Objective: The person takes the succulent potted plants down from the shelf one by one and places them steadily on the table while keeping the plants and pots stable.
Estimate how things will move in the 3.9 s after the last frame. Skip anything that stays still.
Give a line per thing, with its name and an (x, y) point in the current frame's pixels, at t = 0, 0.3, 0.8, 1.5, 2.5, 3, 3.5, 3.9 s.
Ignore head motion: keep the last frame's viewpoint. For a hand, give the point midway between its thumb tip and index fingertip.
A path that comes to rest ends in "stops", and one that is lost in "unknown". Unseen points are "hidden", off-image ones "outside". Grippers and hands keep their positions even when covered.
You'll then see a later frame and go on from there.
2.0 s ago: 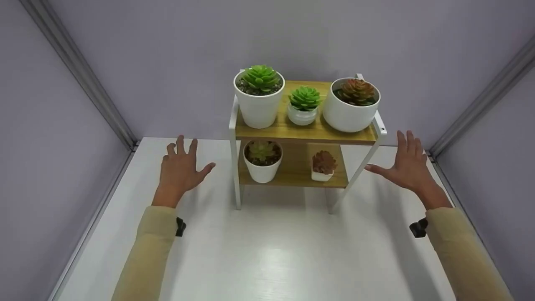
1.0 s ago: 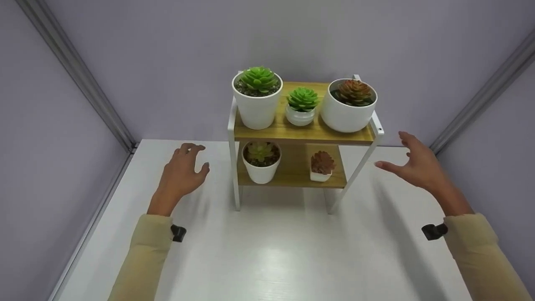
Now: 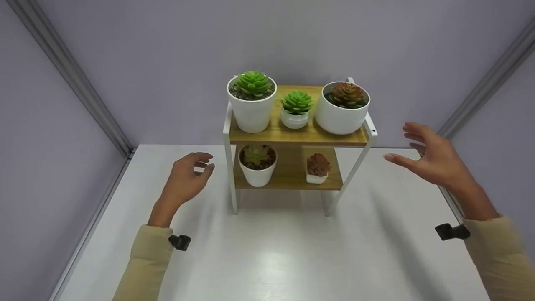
left hand: (215, 161) (219, 161) (226, 158) (230, 152) (234, 152) stops
right hand: (394, 141) (394, 139) (391, 140) (384, 130) (360, 117) (346, 109) (345, 101) (342, 99)

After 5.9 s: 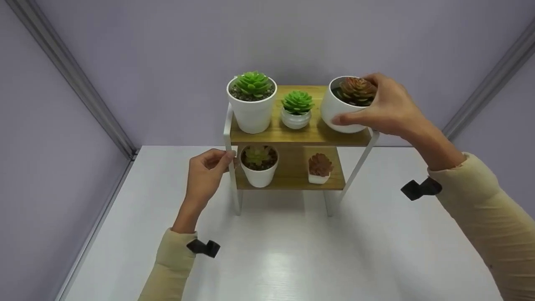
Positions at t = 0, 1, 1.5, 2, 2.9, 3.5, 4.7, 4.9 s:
reddish-brown succulent in wide round white pot: (348, 104) (354, 117) (357, 122) (361, 140) (367, 165) (379, 173) (386, 188) (387, 187)
right hand: (345, 102) (348, 116) (350, 121) (355, 140) (359, 162) (369, 170) (380, 185) (381, 184)

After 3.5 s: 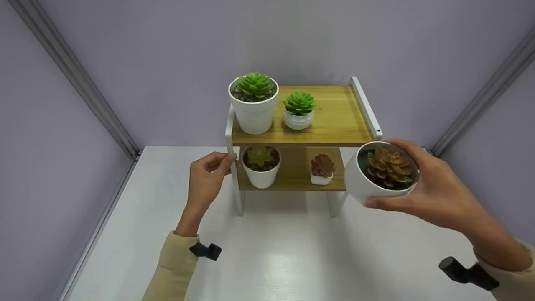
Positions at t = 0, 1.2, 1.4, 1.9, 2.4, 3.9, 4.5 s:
reddish-brown succulent in wide round white pot: (382, 174) (390, 189) (390, 188) (395, 182) (401, 176) (394, 168) (386, 166)
right hand: (372, 171) (383, 186) (384, 185) (391, 180) (395, 173) (390, 165) (383, 163)

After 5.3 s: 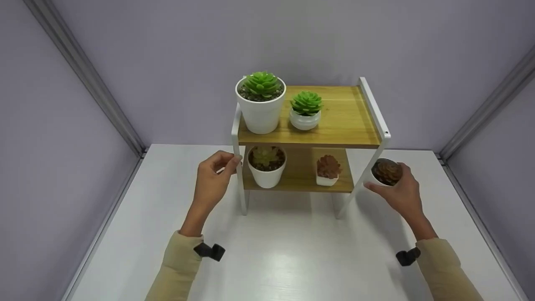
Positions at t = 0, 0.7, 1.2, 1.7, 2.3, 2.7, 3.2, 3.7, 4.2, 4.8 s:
reddish-brown succulent in wide round white pot: (384, 175) (374, 179) (369, 184) (371, 187) stops
right hand: (381, 172) (370, 177) (368, 181) (369, 185) (369, 185) (369, 185) (370, 185) (373, 186) (380, 187) (396, 187)

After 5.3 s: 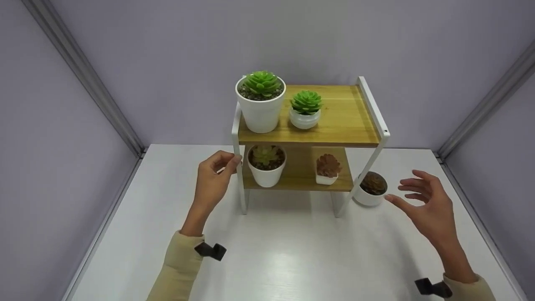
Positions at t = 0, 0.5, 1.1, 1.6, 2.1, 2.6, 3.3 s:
right hand: (399, 184) (391, 187) (386, 175) (378, 167) (358, 151) (351, 134) (338, 113)

